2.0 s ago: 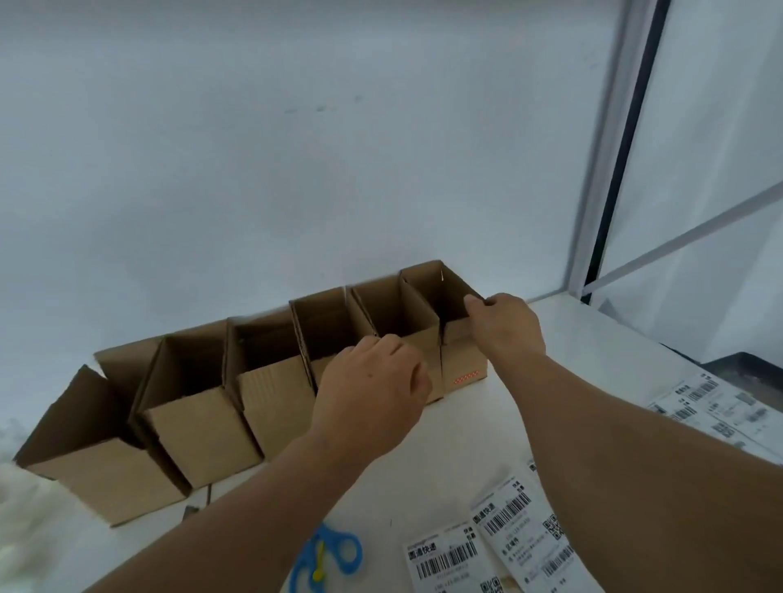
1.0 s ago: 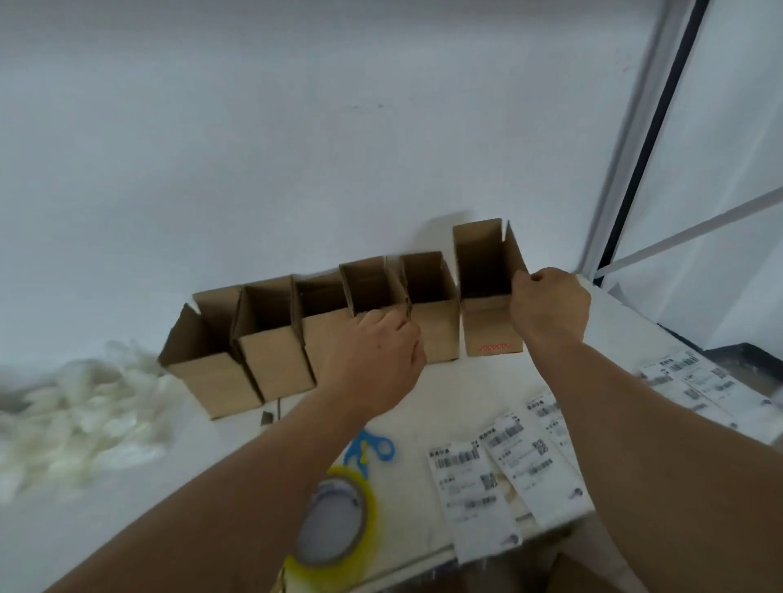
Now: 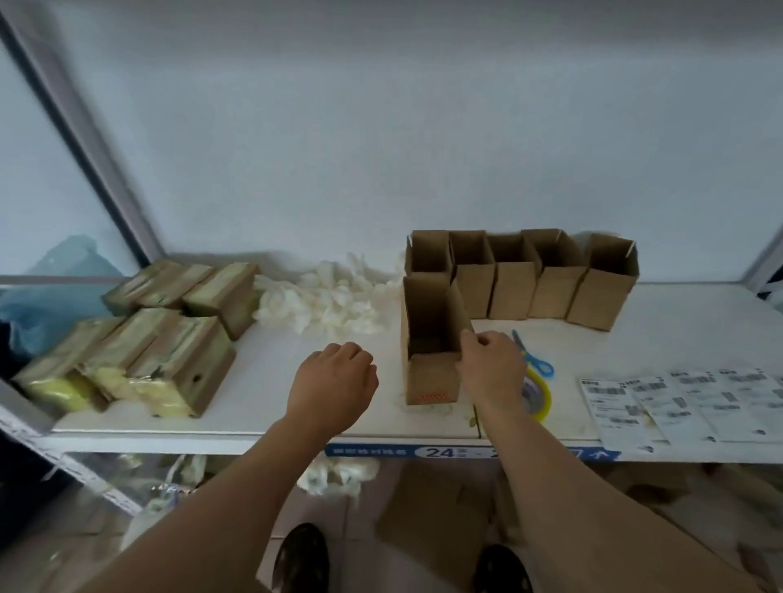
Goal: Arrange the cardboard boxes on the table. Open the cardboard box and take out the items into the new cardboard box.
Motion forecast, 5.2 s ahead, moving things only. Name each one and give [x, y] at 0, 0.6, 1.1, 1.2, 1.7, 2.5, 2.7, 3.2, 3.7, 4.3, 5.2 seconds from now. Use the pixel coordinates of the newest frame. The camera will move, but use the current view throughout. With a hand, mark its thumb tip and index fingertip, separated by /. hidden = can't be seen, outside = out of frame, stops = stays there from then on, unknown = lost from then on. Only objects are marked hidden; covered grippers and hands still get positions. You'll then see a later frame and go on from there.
plain open-top cardboard box: [432, 344] [409, 337] stops
taped cardboard box: [186, 364] [186, 364] [186, 364] [186, 364] [193, 360] [294, 384] [320, 390] [337, 385] [330, 381] [327, 384] [298, 385]
cream utility knife: hidden hidden hidden hidden hidden hidden hidden [450, 344] [450, 344] [454, 334] [375, 335]
left hand: [366, 365]/[360, 372] [352, 354]/[345, 360] [234, 359]/[229, 369] [206, 361]/[201, 370] [150, 363]/[122, 362] [255, 359]/[255, 381] [290, 372]/[285, 387] [353, 374]/[320, 357] [325, 388]/[321, 339] [324, 388]/[324, 332] [286, 395]/[289, 336]
right hand: [468, 332]/[463, 346] [419, 322]/[433, 318] [289, 353]/[296, 354] [256, 353]/[264, 354] [182, 355]/[187, 357] [292, 350]/[289, 395] [320, 367]/[317, 403] [446, 384]/[451, 395] [462, 360]/[461, 365] [452, 347]/[460, 349] [386, 327]/[378, 324]

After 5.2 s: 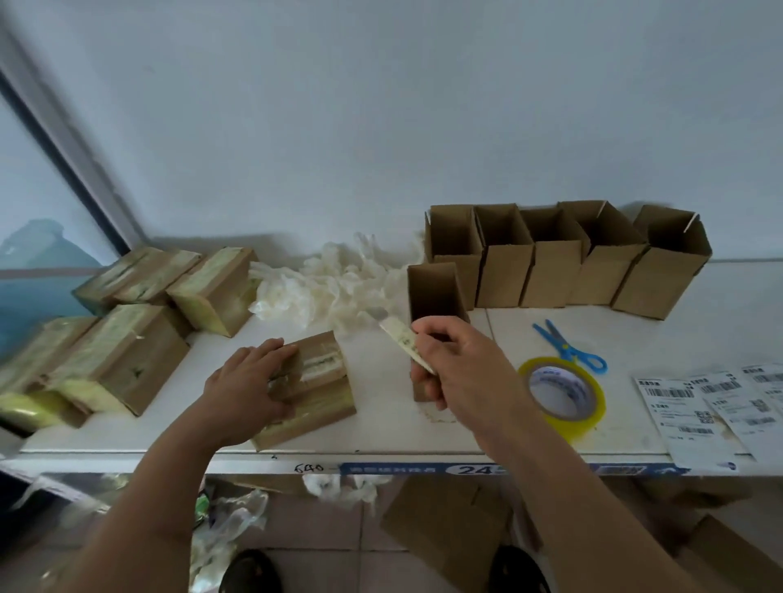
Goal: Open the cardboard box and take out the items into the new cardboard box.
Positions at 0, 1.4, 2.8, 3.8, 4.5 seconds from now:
taped cardboard box: [306, 389] [274, 399] [299, 369] [293, 384] [293, 383]
cream utility knife: [407, 344] [354, 367] [359, 363] [368, 362] [359, 358]
left hand: [293, 408]/[293, 337] [275, 412]/[278, 350] [301, 409]/[303, 345] [296, 408]/[289, 363] [298, 400]/[284, 331]
right hand: [419, 331]/[408, 327] [356, 363]/[344, 357] [353, 355]/[350, 351] [366, 356]/[361, 349] [360, 355]/[351, 347]

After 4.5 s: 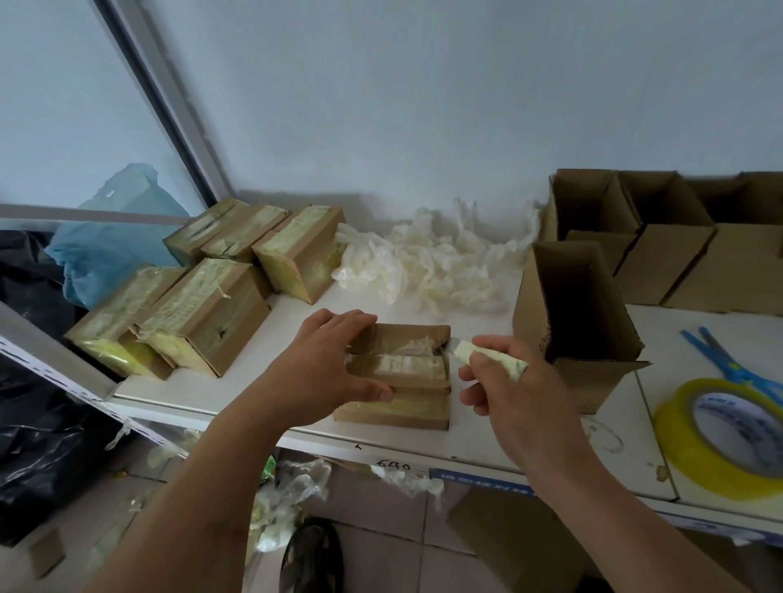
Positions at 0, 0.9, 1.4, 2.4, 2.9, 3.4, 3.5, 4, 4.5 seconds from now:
taped cardboard box: [394, 374] [386, 368] [383, 383] [385, 385] [383, 384] [399, 389] [402, 389] [389, 378] [402, 380]
cream utility knife: [486, 357] [515, 373] [387, 334] [406, 352] [398, 352] [446, 373] [461, 376] [551, 422] [502, 442]
left hand: [395, 392]/[379, 308] [380, 365]/[333, 300] [346, 356]/[346, 359] [348, 342]/[348, 370] [339, 340]/[348, 366] [346, 335]/[350, 367] [347, 334]/[351, 367] [333, 329]/[338, 354] [365, 315]/[351, 311]
right hand: [477, 350]/[468, 338] [500, 365]/[491, 359] [377, 330]/[366, 330] [402, 345]/[395, 357] [392, 344]/[396, 363] [444, 361]/[443, 380] [461, 367]/[456, 386] [545, 417]/[535, 421] [489, 457]/[484, 410]

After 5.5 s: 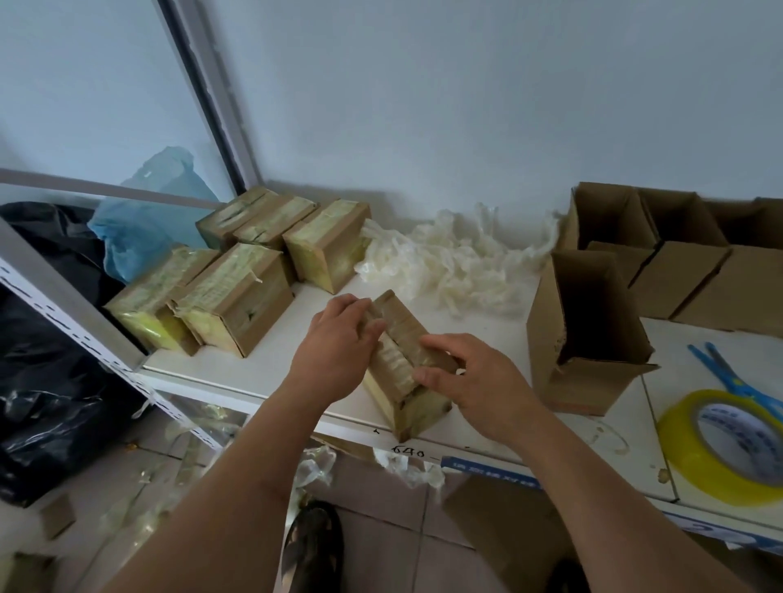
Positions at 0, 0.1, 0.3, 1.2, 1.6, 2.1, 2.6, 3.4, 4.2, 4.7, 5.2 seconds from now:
taped cardboard box: [405, 366] [400, 369] [402, 372] [403, 379] [397, 382] [403, 380] [407, 384] [406, 365] [407, 352] [410, 347] [395, 334]
small orange product box: hidden hidden hidden hidden hidden hidden hidden [396, 366] [393, 357] [397, 347] [406, 320]
left hand: [379, 315]/[368, 294] [377, 312]/[362, 293] [376, 309]/[360, 300] [390, 312]/[367, 304] [401, 352]/[369, 310] [410, 330]/[370, 313] [398, 332]/[366, 335] [371, 364]/[380, 325] [372, 368]/[367, 312] [376, 365]/[367, 309] [366, 355]/[357, 302]
right hand: [413, 368]/[418, 334] [412, 379]/[415, 339] [417, 381]/[414, 341] [433, 351]/[421, 346] [429, 344]/[419, 350] [427, 336]/[425, 344] [435, 327]/[434, 362] [473, 315]/[460, 326] [405, 334]/[399, 329] [398, 343]/[403, 352] [415, 316]/[417, 299]

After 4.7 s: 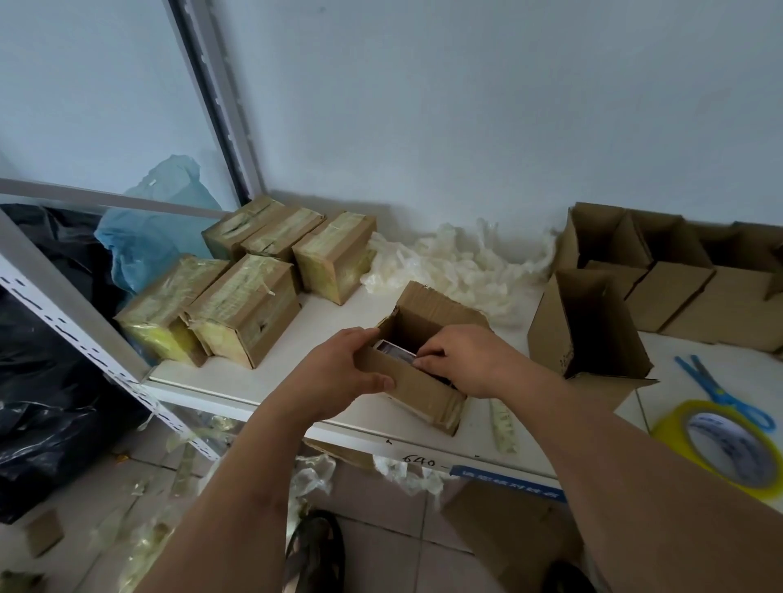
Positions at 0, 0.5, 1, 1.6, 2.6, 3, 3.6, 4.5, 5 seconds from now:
plain open-top cardboard box: [587, 339] [587, 339] [587, 339] [587, 339] [596, 365] [584, 351] [603, 353] [591, 367] [596, 358]
taped cardboard box: [422, 359] [407, 347] [371, 342] [349, 337] stops
small orange product box: [409, 359] [420, 334] [441, 312] [576, 324] [596, 318] [585, 339] [599, 364] [577, 367] [577, 367]
left hand: [392, 378]/[381, 323] [382, 368]/[372, 316] [360, 371]/[328, 346] [507, 298]/[503, 297] [563, 334]/[580, 344] [541, 338]/[554, 348] [602, 314]/[562, 323] [553, 342]/[545, 332] [563, 337]/[542, 320]
right hand: [413, 356]/[415, 364] [432, 332]/[432, 314] [456, 310]/[465, 298] [604, 310]/[609, 301] [606, 318]/[618, 327] [593, 332]/[595, 335] [606, 295]/[609, 294] [629, 316]/[614, 339] [609, 300]/[614, 324]

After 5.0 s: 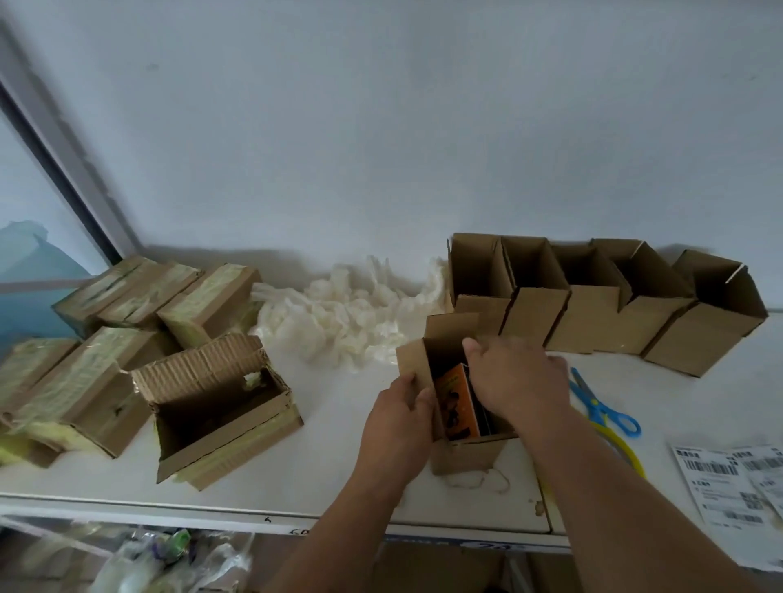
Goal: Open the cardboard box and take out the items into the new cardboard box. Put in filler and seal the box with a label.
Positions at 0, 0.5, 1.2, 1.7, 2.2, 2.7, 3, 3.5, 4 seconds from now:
plain open-top cardboard box: [458, 400] [445, 389] [445, 389] [445, 389] [454, 404] [456, 405] [458, 405] [455, 402] [444, 402]
crumpled white filler piece: hidden hidden [314, 313] [419, 299] [459, 369] [431, 384] [431, 389] [430, 396] [430, 404]
left hand: [426, 381]/[414, 362] [325, 353]/[338, 350] [281, 342]/[287, 344] [361, 342]/[368, 345] [409, 371]/[402, 361] [396, 380]/[396, 374] [401, 379]/[402, 373] [396, 380]/[397, 371] [390, 382]/[396, 374]
right hand: [469, 336]/[484, 355] [340, 322]/[355, 336] [315, 320]/[322, 317] [426, 291]/[434, 281] [465, 371]/[474, 372] [439, 391]/[422, 390] [448, 402]/[439, 408] [442, 393]/[424, 400] [369, 309]/[364, 312]

